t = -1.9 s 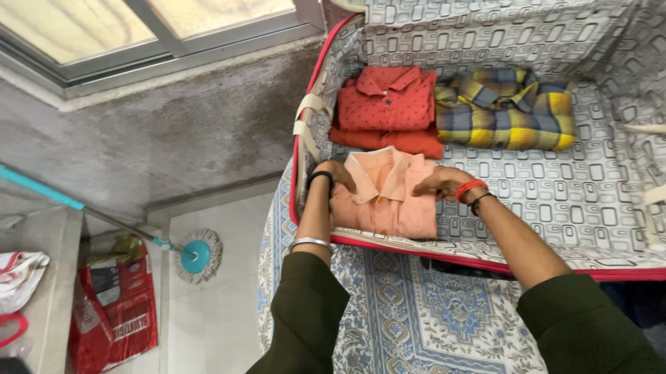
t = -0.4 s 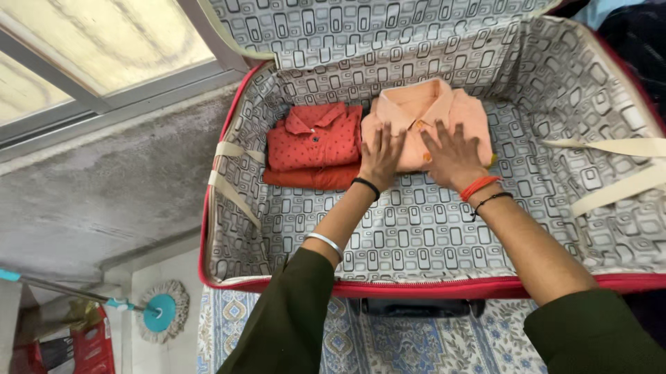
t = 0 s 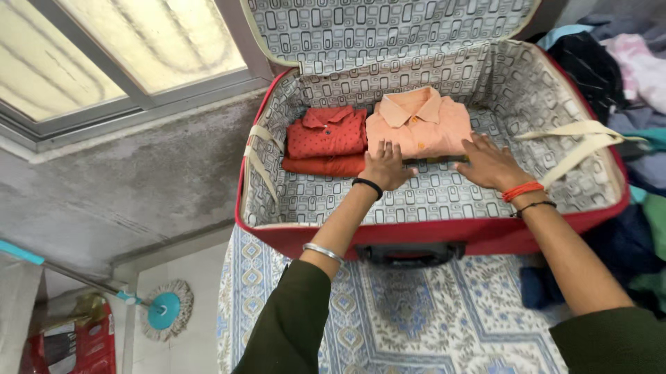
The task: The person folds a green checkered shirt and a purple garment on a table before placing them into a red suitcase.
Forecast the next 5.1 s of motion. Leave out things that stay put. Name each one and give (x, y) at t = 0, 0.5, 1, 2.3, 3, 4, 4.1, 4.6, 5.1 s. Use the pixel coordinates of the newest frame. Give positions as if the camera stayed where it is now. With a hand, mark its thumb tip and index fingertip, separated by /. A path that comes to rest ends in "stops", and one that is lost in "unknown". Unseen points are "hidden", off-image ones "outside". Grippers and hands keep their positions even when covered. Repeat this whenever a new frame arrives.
red suitcase: (421, 161) (392, 178) (415, 239) (402, 243) stops
green checkered shirt: hidden outside outside outside (577, 288) (516, 295) (504, 290) (472, 301) (488, 294)
left hand: (416, 171)/(395, 144) (470, 190)/(445, 188) (530, 276)/(510, 232) outside (539, 295)/(561, 285) (544, 354)/(548, 320) (496, 304)/(497, 286) (496, 342)/(497, 295) outside/(556, 320)
right hand: (456, 167)/(465, 140) (505, 207)/(513, 187) (596, 339)/(632, 300) outside outside outside outside outside outside

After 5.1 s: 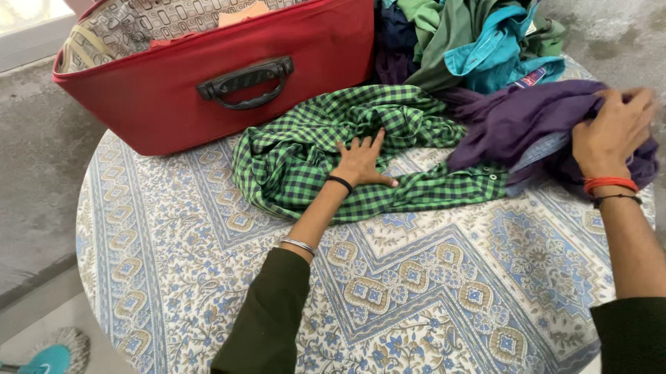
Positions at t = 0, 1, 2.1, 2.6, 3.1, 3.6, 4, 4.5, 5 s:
green checkered shirt: (349, 151) (350, 200) (359, 209) (369, 208) (359, 213) (366, 213) (373, 200) (378, 206) (379, 205)
purple garment: (552, 130) (472, 200) stops
left hand: (395, 187)/(380, 130) (348, 280)/(354, 261) (282, 209)/(279, 202) (304, 227)/(321, 212) (296, 218)/(304, 215) (323, 262)/(309, 233) (321, 226)/(319, 220) (319, 224)/(315, 219) (304, 180)/(301, 181)
right hand: (572, 127)/(585, 105) (377, 273)/(355, 227) (449, 175)/(446, 164) (426, 229)/(407, 184) (416, 223)/(420, 189) (478, 178)/(481, 179) (510, 156)/(505, 150) (487, 173)/(491, 171) (484, 147)/(493, 151)

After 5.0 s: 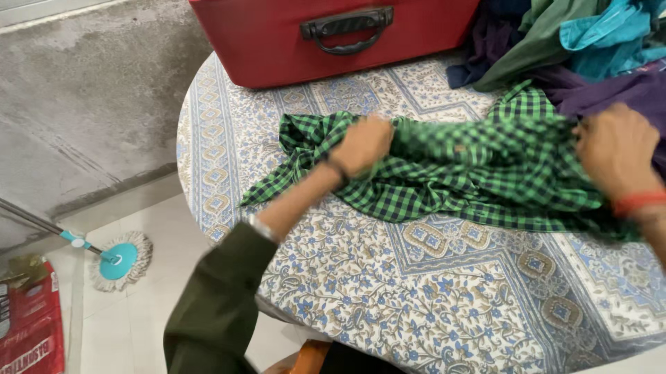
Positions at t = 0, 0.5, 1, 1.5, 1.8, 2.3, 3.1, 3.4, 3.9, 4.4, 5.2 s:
green checkered shirt: (453, 166) (427, 159) (441, 148) (430, 163) (427, 169) (421, 161) stops
left hand: (385, 128)/(381, 130) (433, 97)/(429, 71) (434, 95)/(437, 94) (423, 125)/(416, 117) (448, 132)/(441, 136) (444, 149)/(436, 143) (441, 147)/(434, 142) (442, 147)/(433, 142) (440, 151)/(433, 143) (441, 152)/(433, 146) (415, 106)/(413, 94)
right hand: (585, 125)/(594, 131) (495, 121)/(491, 119) (511, 93)/(504, 105) (510, 130)/(519, 137) (470, 137)/(478, 137) (451, 148)/(457, 146) (448, 151)/(452, 144) (452, 151)/(452, 146) (446, 156)/(448, 155) (445, 155)/(452, 154) (456, 146)/(467, 128)

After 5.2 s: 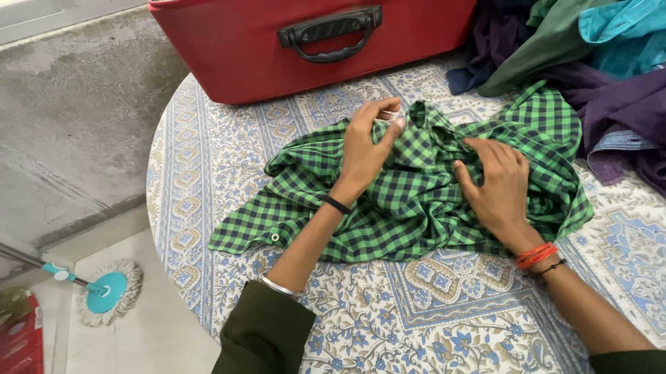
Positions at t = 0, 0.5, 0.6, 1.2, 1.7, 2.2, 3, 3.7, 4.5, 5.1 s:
left hand: (404, 121)/(401, 106) (440, 179)/(429, 181) (442, 188)/(423, 187) (433, 192)/(416, 193) (436, 147)/(437, 154) (437, 178)/(437, 168) (434, 177)/(435, 178) (433, 171)/(430, 175) (435, 173)/(435, 173) (435, 173)/(437, 179)
right hand: (457, 165)/(469, 142) (493, 151)/(489, 139) (493, 159)/(487, 139) (488, 164)/(482, 146) (490, 145)/(498, 147) (448, 174)/(455, 171) (452, 177)/(452, 169) (457, 176)/(447, 165) (454, 168)/(450, 171) (442, 182)/(451, 178)

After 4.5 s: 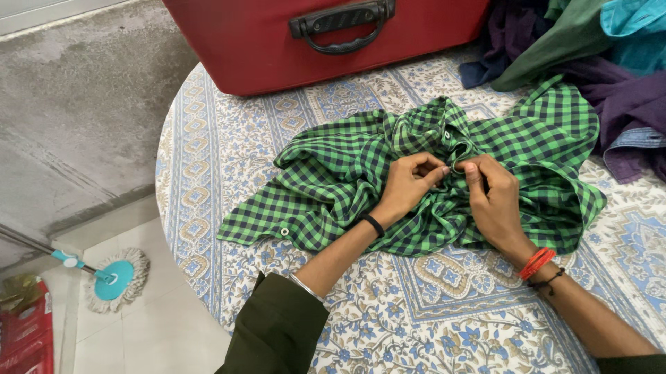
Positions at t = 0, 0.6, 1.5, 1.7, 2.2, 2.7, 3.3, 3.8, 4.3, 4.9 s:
left hand: (446, 170)/(445, 170) (446, 170)/(448, 176) (449, 167)/(448, 172) (450, 172)/(447, 176) (437, 147)/(440, 152) (439, 137)/(442, 143) (421, 196)/(415, 187) (430, 207)/(425, 199) (450, 174)/(450, 178) (449, 177)/(447, 178)
right hand: (466, 165)/(462, 167) (453, 179)/(463, 175) (466, 168)/(460, 168) (465, 169)/(459, 170) (458, 173)/(462, 163) (503, 151)/(519, 153) (494, 169)/(513, 173) (493, 213)/(508, 208) (469, 171)/(463, 173) (463, 175)/(465, 180)

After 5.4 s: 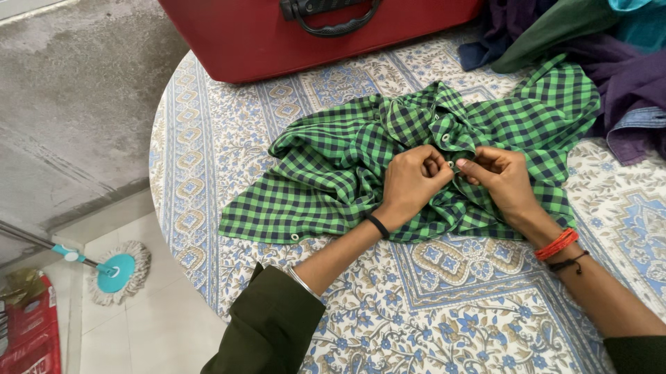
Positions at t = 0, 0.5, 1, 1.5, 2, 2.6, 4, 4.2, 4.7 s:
right hand: (463, 164)/(463, 168) (458, 168)/(466, 170) (450, 172)/(460, 169) (460, 163)/(460, 160) (528, 120)/(526, 104) (504, 183)/(522, 170) (466, 171)/(466, 171) (461, 176)/(465, 173) (462, 170)/(464, 169)

